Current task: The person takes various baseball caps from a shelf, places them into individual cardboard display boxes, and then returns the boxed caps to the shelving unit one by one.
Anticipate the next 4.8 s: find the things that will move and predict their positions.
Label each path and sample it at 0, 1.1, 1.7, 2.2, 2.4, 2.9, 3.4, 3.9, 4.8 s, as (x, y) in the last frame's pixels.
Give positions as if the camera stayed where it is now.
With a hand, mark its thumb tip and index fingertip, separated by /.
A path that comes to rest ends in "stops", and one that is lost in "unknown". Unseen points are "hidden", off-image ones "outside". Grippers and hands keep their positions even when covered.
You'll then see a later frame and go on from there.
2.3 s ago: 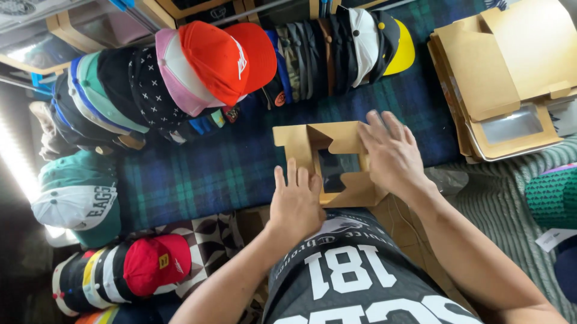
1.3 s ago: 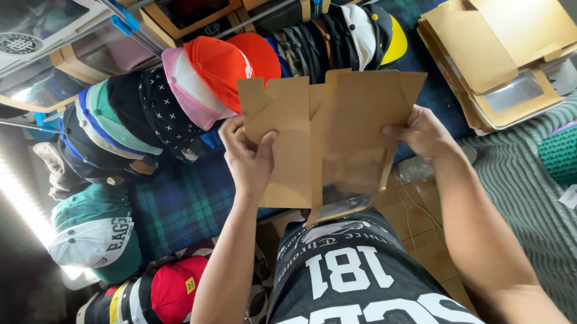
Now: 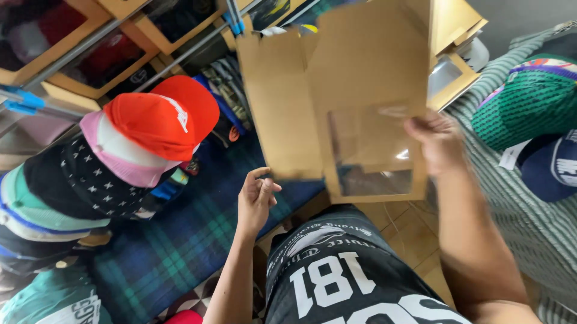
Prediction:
brown cardboard window box: (347, 103) (414, 43) (408, 49) stops
brown cardboard window box: hidden hidden outside outside outside outside hidden outside (282, 150)
black cap with blue patch: hidden hidden hidden outside outside outside hidden outside (278, 151)
left hand: (268, 177)/(269, 172) (314, 187)/(292, 168) (311, 186)/(292, 167) (283, 207)/(279, 196) (262, 208)/(254, 191) outside unknown
right hand: (392, 118)/(403, 119) (383, 70)/(376, 50) (343, 129)/(327, 115) (324, 156)/(312, 149) (307, 151)/(292, 149) outside outside (25, 304)/outside (305, 153)/(305, 135)

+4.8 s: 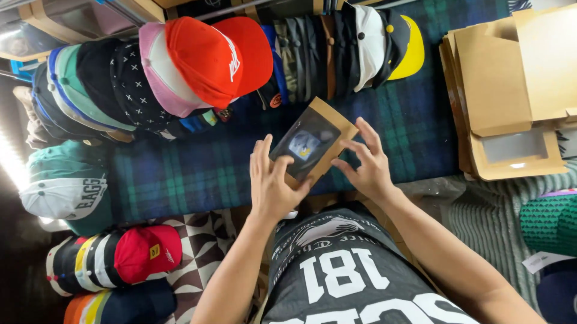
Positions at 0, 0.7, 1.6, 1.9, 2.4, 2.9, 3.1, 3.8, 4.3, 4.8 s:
brown cardboard window box: (311, 144) (317, 142) (320, 137) (314, 153) (339, 177) (224, 199) (243, 204) (284, 161) (339, 125) (371, 119)
black cap with blue patch: (307, 144) (312, 145) (316, 140) (322, 160) (329, 174) (355, 70) (263, 42) (228, 42) stops
left hand: (309, 179)/(289, 162) (324, 182)/(293, 143) (322, 182)/(304, 136) (288, 170)/(287, 133) (277, 190)/(286, 176) (193, 241)/(198, 220) (211, 243)/(217, 226) (269, 195)/(233, 164) (340, 145)/(329, 140) (370, 131)/(357, 95)
right hand: (332, 158)/(340, 142) (332, 169)/(342, 157) (332, 169)/(343, 160) (338, 157)/(347, 152) (349, 162)/(347, 165) (401, 101)/(399, 72) (309, 14)/(313, 34) (312, 139)/(322, 109) (350, 136)/(371, 108) (387, 127)/(397, 106)

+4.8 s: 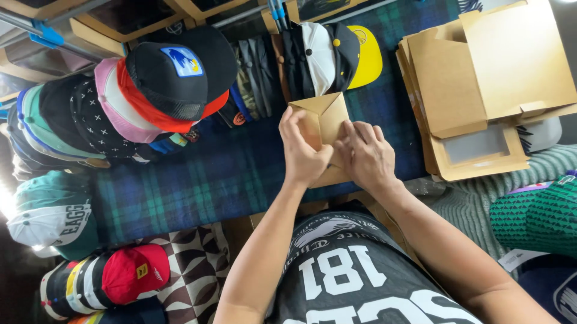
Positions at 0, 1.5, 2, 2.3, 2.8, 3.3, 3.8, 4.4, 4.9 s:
brown cardboard window box: (323, 135) (298, 166) (332, 167) (334, 174) (316, 177) (286, 139) (298, 150) (296, 172) (293, 178)
left hand: (321, 147)/(303, 114) (271, 201)/(273, 197) (295, 218)/(304, 224) (299, 207)/(305, 195) (283, 201)/(273, 167) (237, 150)/(220, 135) (271, 208)/(246, 144) (242, 188)/(249, 164) (295, 223)/(256, 170)
right hand: (337, 142)/(346, 121) (341, 182)/(326, 129) (370, 158)/(349, 111) (361, 143)/(358, 130) (371, 153)/(342, 160) (352, 165)/(343, 132) (348, 145)/(351, 137) (329, 157)/(335, 140) (318, 200)/(319, 146)

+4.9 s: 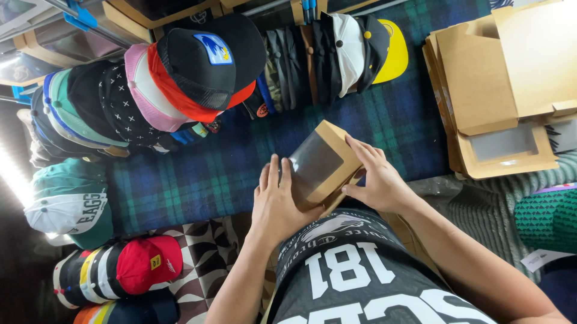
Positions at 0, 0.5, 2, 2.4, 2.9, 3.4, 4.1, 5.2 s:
brown cardboard window box: (323, 169) (333, 165) (343, 143) (326, 214) (555, 186) outside (525, 91) outside
left hand: (325, 214)/(285, 160) (290, 157)/(296, 131) (279, 162)/(267, 133) (273, 162)/(253, 163) (335, 147)/(350, 130) (392, 170)/(403, 145) (457, 145)/(459, 120) (518, 94)/(521, 81)
right hand: (347, 192)/(349, 138) (377, 174)/(374, 129) (418, 123)/(424, 118) (434, 193)/(425, 164) outside (504, 116)/(510, 90) (532, 94)/(572, 84) outside

